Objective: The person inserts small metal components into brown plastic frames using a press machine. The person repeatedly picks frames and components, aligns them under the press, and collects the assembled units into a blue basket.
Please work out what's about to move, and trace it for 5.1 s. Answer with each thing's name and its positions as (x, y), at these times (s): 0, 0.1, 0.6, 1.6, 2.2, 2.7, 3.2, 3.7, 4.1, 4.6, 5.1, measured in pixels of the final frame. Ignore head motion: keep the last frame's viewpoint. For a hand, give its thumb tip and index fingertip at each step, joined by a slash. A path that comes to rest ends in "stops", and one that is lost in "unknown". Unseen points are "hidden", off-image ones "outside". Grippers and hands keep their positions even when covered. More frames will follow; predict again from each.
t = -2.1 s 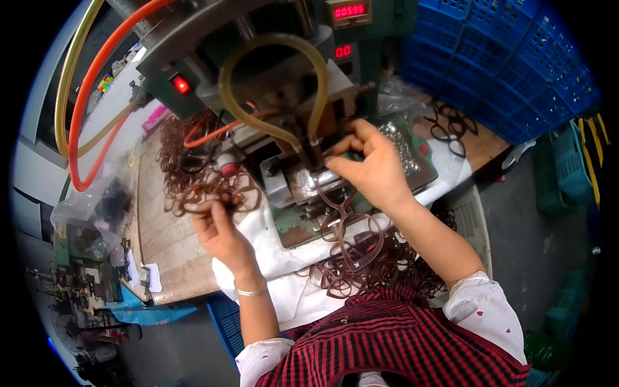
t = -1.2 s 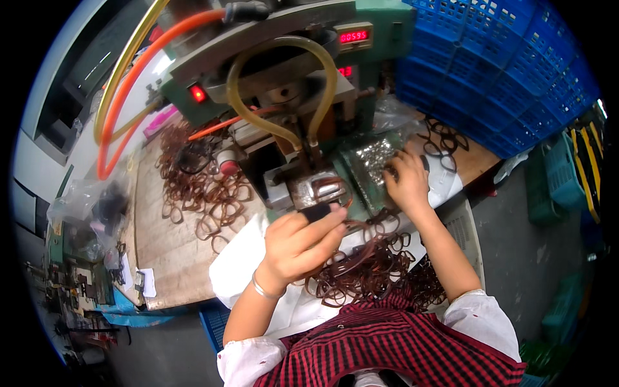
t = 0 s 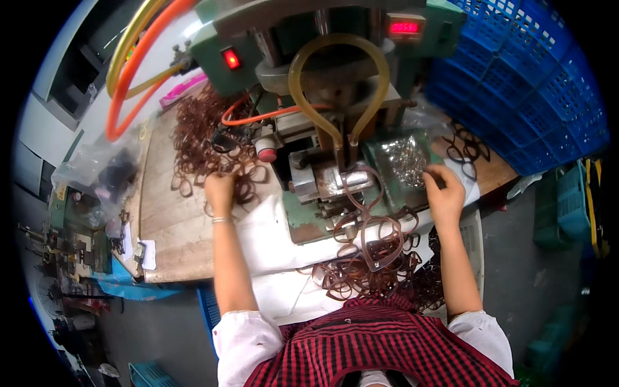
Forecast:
brown plastic eyeglass frame: (228, 196) (241, 200) (239, 170) (363, 224) (363, 220) (363, 220) hidden hidden hidden hidden hidden
brown plastic eyeglass frame: hidden hidden hidden hidden hidden (234, 191) (242, 145) (369, 217) stops
left hand: (233, 172)/(231, 179) (237, 185)/(240, 190) (223, 183)/(218, 163) (343, 229)/(347, 221) (245, 190)/(243, 184) (232, 189)/(229, 179) (257, 158)/(258, 145) (358, 194)/(379, 207) (333, 243)/(339, 245) (215, 186)/(220, 180) (239, 173)/(245, 178)
right hand: (427, 176)/(427, 170) (428, 186)/(426, 178) (352, 164)/(357, 140) (388, 156)/(387, 150) (396, 159)/(396, 153) (351, 157)/(355, 131) (354, 178)/(359, 142) (413, 162)/(417, 157) (427, 157)/(428, 153) (417, 161)/(416, 156) (373, 156)/(371, 136)

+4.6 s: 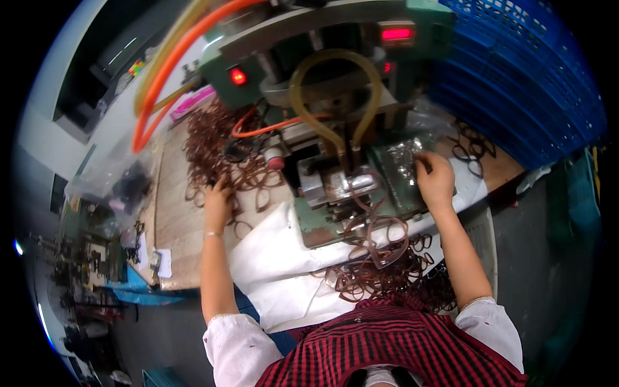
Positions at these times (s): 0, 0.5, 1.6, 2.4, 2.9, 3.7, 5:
brown plastic eyeglass frame: hidden (252, 202) (379, 226) (373, 219) (373, 219) hidden hidden
brown plastic eyeglass frame: hidden hidden hidden hidden (262, 203) (372, 224) (376, 222)
brown plastic eyeglass frame: hidden hidden hidden hidden hidden (244, 220) (217, 209)
left hand: (228, 198)/(233, 192) (250, 185)/(256, 190) (371, 221)/(375, 225) (231, 207)/(230, 195) (256, 190)/(264, 186) (361, 205)/(380, 217) (221, 213)/(217, 213)
right hand: (421, 163)/(419, 158) (374, 161)/(371, 142) (415, 157)/(418, 156) (413, 161)/(413, 155) (369, 164)/(367, 142) (416, 173)/(418, 163) (432, 175)/(431, 169)

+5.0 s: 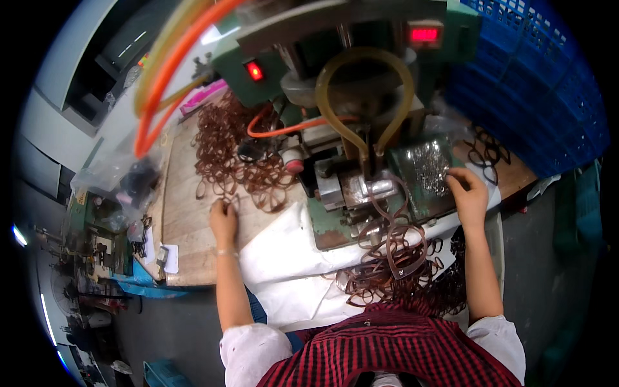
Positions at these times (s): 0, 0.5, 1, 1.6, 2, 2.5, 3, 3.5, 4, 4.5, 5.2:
brown plastic eyeglass frame: (226, 203) (267, 212) (397, 244) (397, 225) (395, 222) (395, 222) hidden hidden hidden hidden hidden
brown plastic eyeglass frame: hidden hidden hidden hidden hidden (258, 194) (266, 167) (398, 227) stops
brown plastic eyeglass frame: hidden hidden hidden hidden hidden hidden hidden hidden hidden (258, 188) (268, 197)
left hand: (230, 207)/(226, 207) (257, 207)/(257, 198) (387, 225)/(392, 223) (385, 219)/(393, 220) (256, 169)/(249, 167) (257, 185)/(260, 186) (251, 186)/(247, 172) (382, 230)/(387, 235) (340, 246)/(345, 240) (265, 199)/(265, 191) (258, 196)/(257, 192)
right hand: (450, 179)/(449, 173) (384, 171)/(388, 146) (431, 171)/(432, 158) (435, 161)/(437, 158) (427, 167)/(427, 159) (445, 192)/(443, 184) (375, 175)/(379, 144) (435, 174)/(437, 165) (442, 164)/(444, 161) (442, 172)/(442, 167) (384, 172)/(391, 143)

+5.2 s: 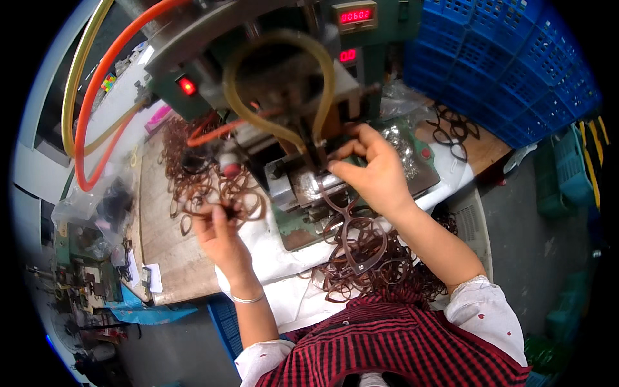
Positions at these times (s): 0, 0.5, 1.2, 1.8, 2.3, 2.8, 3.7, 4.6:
brown plastic eyeglass frame: (224, 209) (352, 221) (352, 219) (352, 219) (352, 219) hidden hidden hidden
brown plastic eyeglass frame: hidden hidden hidden (201, 213) (206, 209) (350, 218) stops
left hand: (214, 209)/(213, 205) (340, 226)/(345, 225) (183, 213)/(177, 204) (205, 216)/(203, 212) (194, 223)/(191, 211) (336, 227)/(344, 224) (176, 233)/(172, 227) (207, 206)/(205, 203)
right hand: (334, 166)/(338, 135) (372, 153)/(371, 138) (399, 152)/(398, 144) (410, 180)/(408, 173) (328, 168)/(332, 131) (398, 161)/(399, 151) (402, 142)/(401, 136) (331, 166)/(333, 137)

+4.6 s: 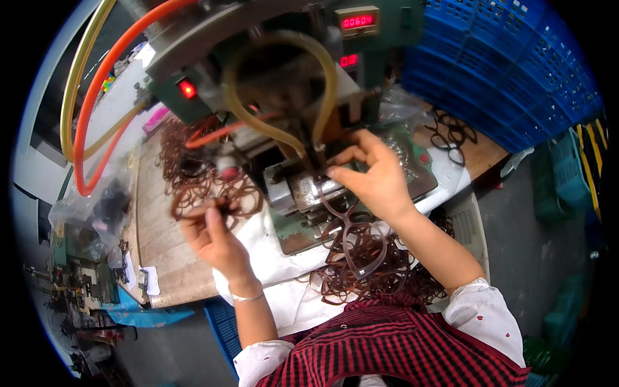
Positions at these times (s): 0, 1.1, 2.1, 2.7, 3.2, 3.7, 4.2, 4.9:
brown plastic eyeglass frame: (216, 202) (332, 228) (343, 227) hidden hidden hidden hidden hidden
brown plastic eyeglass frame: hidden hidden (214, 200) (215, 196) (352, 228) (355, 222) (355, 222) hidden
brown plastic eyeglass frame: hidden hidden hidden hidden hidden hidden (232, 220) (199, 183)
left hand: (207, 209)/(205, 205) (329, 242)/(332, 233) (212, 199)/(214, 200) (223, 205)/(220, 195) (339, 228)/(347, 232) (219, 187)/(215, 184) (231, 207)/(231, 200) (206, 183)/(194, 163)
right hand: (331, 171)/(333, 142) (361, 163)/(360, 152) (362, 172)/(359, 152) (334, 190)/(333, 145) (385, 168)/(386, 160) (395, 155)/(395, 149) (415, 175)/(415, 168) (323, 182)/(331, 143)

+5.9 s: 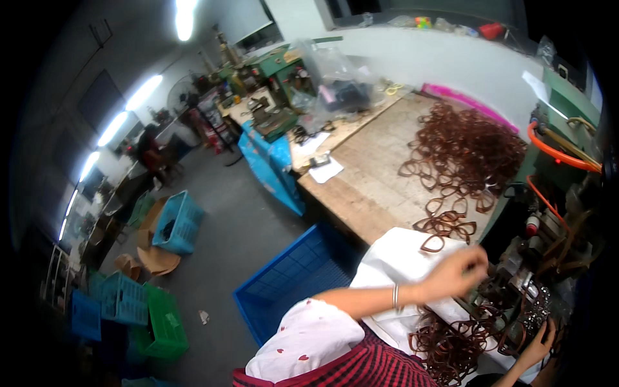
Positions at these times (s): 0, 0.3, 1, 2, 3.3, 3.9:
brown plastic eyeglass frame: hidden hidden (459, 222) (538, 223) (541, 221) (545, 217)
left hand: (485, 268)/(486, 262) (443, 194)/(449, 195) (458, 213)/(459, 209) (538, 228)/(540, 215) (537, 234)/(539, 221) (537, 235)/(541, 228)
right hand: (548, 322)/(551, 317) (548, 296)/(551, 290) (535, 282)/(552, 271) (532, 279)/(547, 269) (540, 282)/(546, 262) (540, 315)/(543, 313)

